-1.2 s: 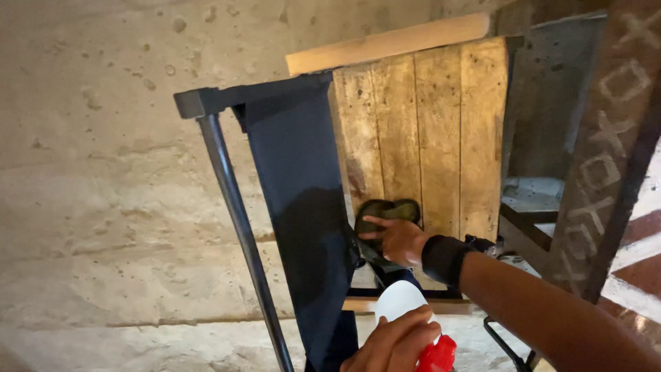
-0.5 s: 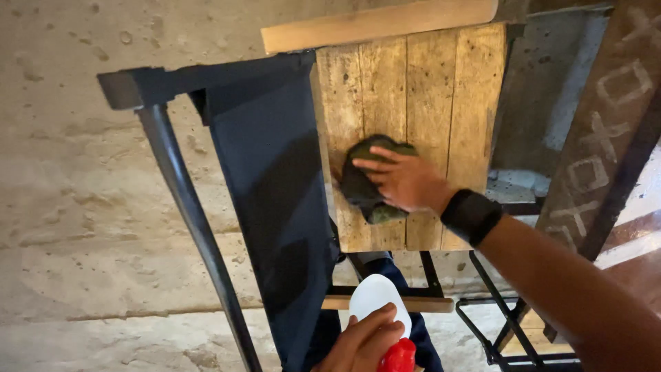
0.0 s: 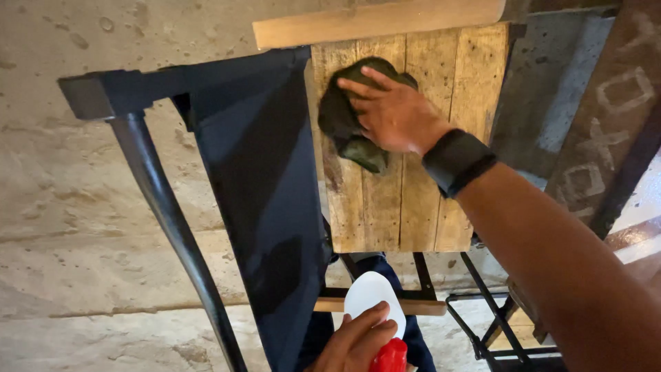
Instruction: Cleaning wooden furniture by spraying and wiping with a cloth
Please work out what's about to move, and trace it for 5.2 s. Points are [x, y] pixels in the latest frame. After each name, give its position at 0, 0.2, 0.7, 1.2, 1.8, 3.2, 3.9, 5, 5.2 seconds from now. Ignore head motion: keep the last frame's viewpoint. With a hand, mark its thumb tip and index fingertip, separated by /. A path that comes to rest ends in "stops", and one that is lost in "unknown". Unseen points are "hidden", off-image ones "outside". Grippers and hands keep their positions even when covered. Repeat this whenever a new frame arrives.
dark green cloth: [358, 112] [352, 101] [362, 120] [391, 216] [462, 221] [466, 270] outside [285, 40] [402, 48]
white spray bottle with red nozzle: [378, 320] [386, 322] [395, 338] [417, 361] outside hidden hidden hidden hidden
left hand: [384, 351]/[385, 329] [404, 362]/[394, 329] outside/[400, 341] outside/[425, 366] outside unknown
right hand: [359, 132]/[359, 118] [352, 119]/[356, 105] [365, 157]/[368, 152] [409, 247]/[412, 248] [458, 252]/[455, 246] [472, 290]/[477, 273] [475, 10]/outside [243, 97]/[264, 96] [379, 88]/[396, 88]

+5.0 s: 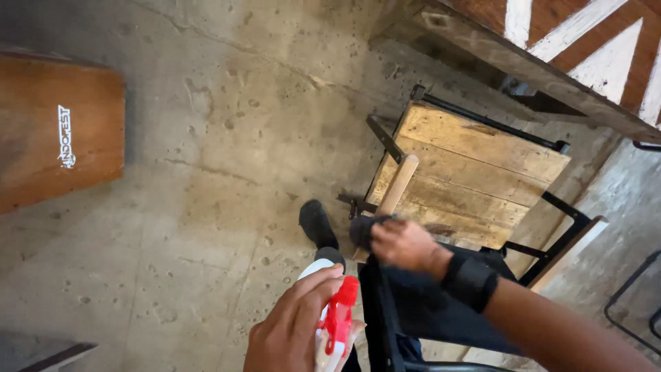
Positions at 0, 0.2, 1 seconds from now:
dark green cloth: [369, 232] [383, 195] [366, 194]
right hand: [384, 254]/[385, 247] [394, 206]/[396, 202] [374, 212]/[378, 204]

